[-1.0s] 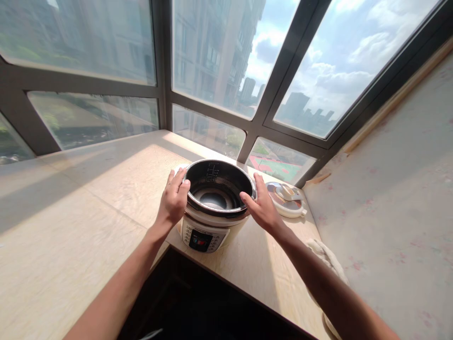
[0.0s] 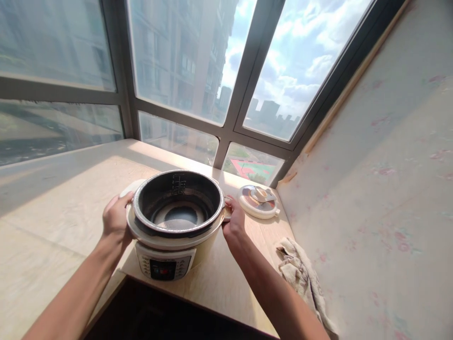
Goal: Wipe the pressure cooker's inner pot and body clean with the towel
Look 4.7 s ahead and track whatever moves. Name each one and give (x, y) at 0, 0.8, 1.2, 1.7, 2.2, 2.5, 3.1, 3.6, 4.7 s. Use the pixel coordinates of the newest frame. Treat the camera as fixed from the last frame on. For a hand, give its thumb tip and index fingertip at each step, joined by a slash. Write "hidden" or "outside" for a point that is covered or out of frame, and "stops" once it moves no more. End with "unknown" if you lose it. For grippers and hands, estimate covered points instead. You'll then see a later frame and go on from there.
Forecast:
pressure cooker body with inner pot: (177, 225) (228, 225) (234, 224) (231, 221) (228, 223) (231, 222) (230, 220) (225, 226) (228, 220)
right hand: (227, 202)/(228, 197) (274, 212)/(273, 206) (275, 212)/(272, 205) (275, 211)/(270, 206) (275, 210)/(270, 205) (275, 210)/(270, 205) (275, 207)/(269, 202) (277, 191)/(273, 192) (255, 189)/(259, 189)

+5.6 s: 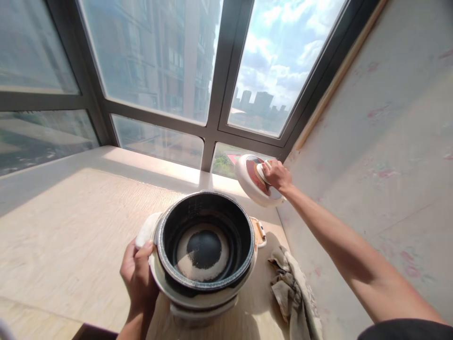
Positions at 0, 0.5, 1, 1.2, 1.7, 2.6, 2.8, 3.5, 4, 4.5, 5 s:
pressure cooker body with inner pot: (204, 257) (202, 263) (190, 294) (188, 300) (191, 299) stops
white and brown cooker lid: (260, 180) (244, 198) (216, 232) (211, 239) (206, 237) (207, 239) (207, 239) (208, 236) stops
left hand: (151, 241)/(151, 244) (149, 241)/(153, 239) (149, 242)/(152, 238) (149, 241)/(152, 236) (148, 241)/(152, 240) (149, 224)/(155, 220) (149, 226)/(156, 218) stops
right hand: (263, 165)/(269, 165) (246, 165)/(253, 160) (211, 201)/(224, 190) (202, 208)/(216, 194) (195, 210)/(212, 197) (197, 210)/(211, 200) (198, 210)/(211, 200) (198, 210)/(209, 200) (198, 216)/(204, 201) (199, 221)/(201, 203) (201, 221)/(199, 203)

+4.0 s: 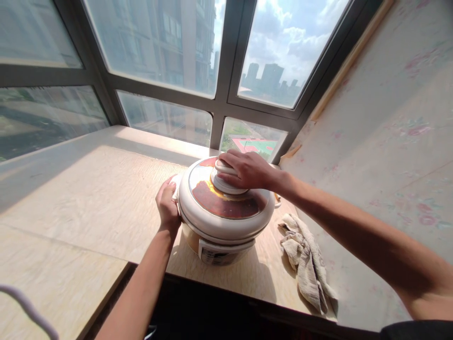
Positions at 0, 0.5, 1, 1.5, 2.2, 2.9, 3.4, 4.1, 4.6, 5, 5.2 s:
pressure cooker body with inner pot: (219, 243) (220, 243) (218, 242) (218, 239) (214, 240) (233, 249) (281, 245) (279, 236) (287, 238) stops
white and brown cooker lid: (226, 196) (227, 196) (226, 196) (306, 199) stops
left hand: (175, 183)/(180, 178) (175, 183)/(181, 178) (173, 183)/(180, 179) (175, 184)/(179, 179) (172, 189)/(176, 196) unknown
right hand: (218, 175)/(221, 164) (220, 178)/(218, 165) (221, 178)/(216, 165) (247, 186)/(238, 152) (272, 199)/(261, 194) (290, 204)/(279, 201) (350, 223)/(340, 210) (357, 237)/(350, 232) (222, 234)/(217, 235) (219, 219)/(215, 223) (213, 228)/(209, 232)

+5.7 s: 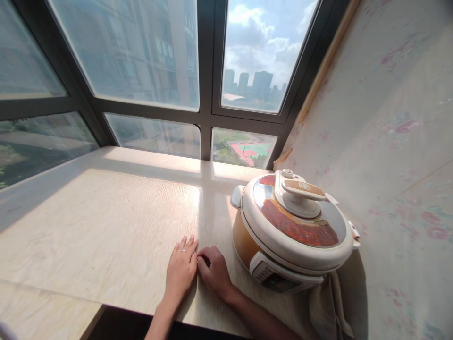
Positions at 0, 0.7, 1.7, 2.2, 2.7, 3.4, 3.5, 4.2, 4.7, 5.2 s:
left hand: (192, 253)/(198, 241) (190, 262)/(198, 243) stops

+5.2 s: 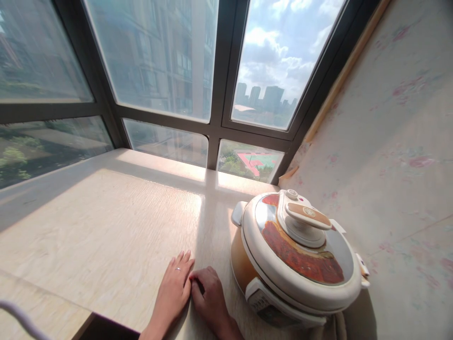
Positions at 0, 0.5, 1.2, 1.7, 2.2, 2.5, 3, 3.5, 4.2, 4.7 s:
left hand: (184, 274)/(194, 260) (184, 274)/(194, 260) (185, 274)/(195, 260) (186, 272)/(196, 259) (189, 272)/(195, 267) (189, 272)/(195, 266) (188, 272)/(195, 266) (190, 272)/(195, 267) (209, 254)/(209, 238) (245, 215)/(246, 220)
right hand: (195, 283)/(188, 282) (195, 284)/(188, 283) (196, 285)/(187, 282) (197, 284)/(189, 283) (197, 284)/(190, 281) (197, 283)/(189, 281) (196, 284)/(189, 281) (197, 285)/(190, 282) outside/(374, 336) (368, 283)/(358, 267)

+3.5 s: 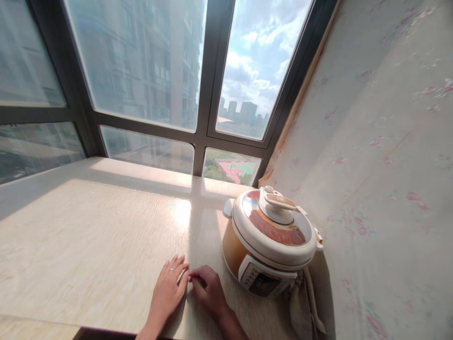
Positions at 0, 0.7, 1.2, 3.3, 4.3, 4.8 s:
pressure cooker body with inner pot: (265, 265) (265, 265) (262, 262) (61, 265) stops
left hand: (185, 272)/(189, 267) (206, 244)/(203, 234) (234, 208)/(235, 213) unknown
right hand: (194, 280)/(187, 278) (328, 283)/(326, 276) (320, 242)/(316, 236) (151, 245)/(158, 238) (222, 259)/(218, 261) (222, 260)/(217, 263)

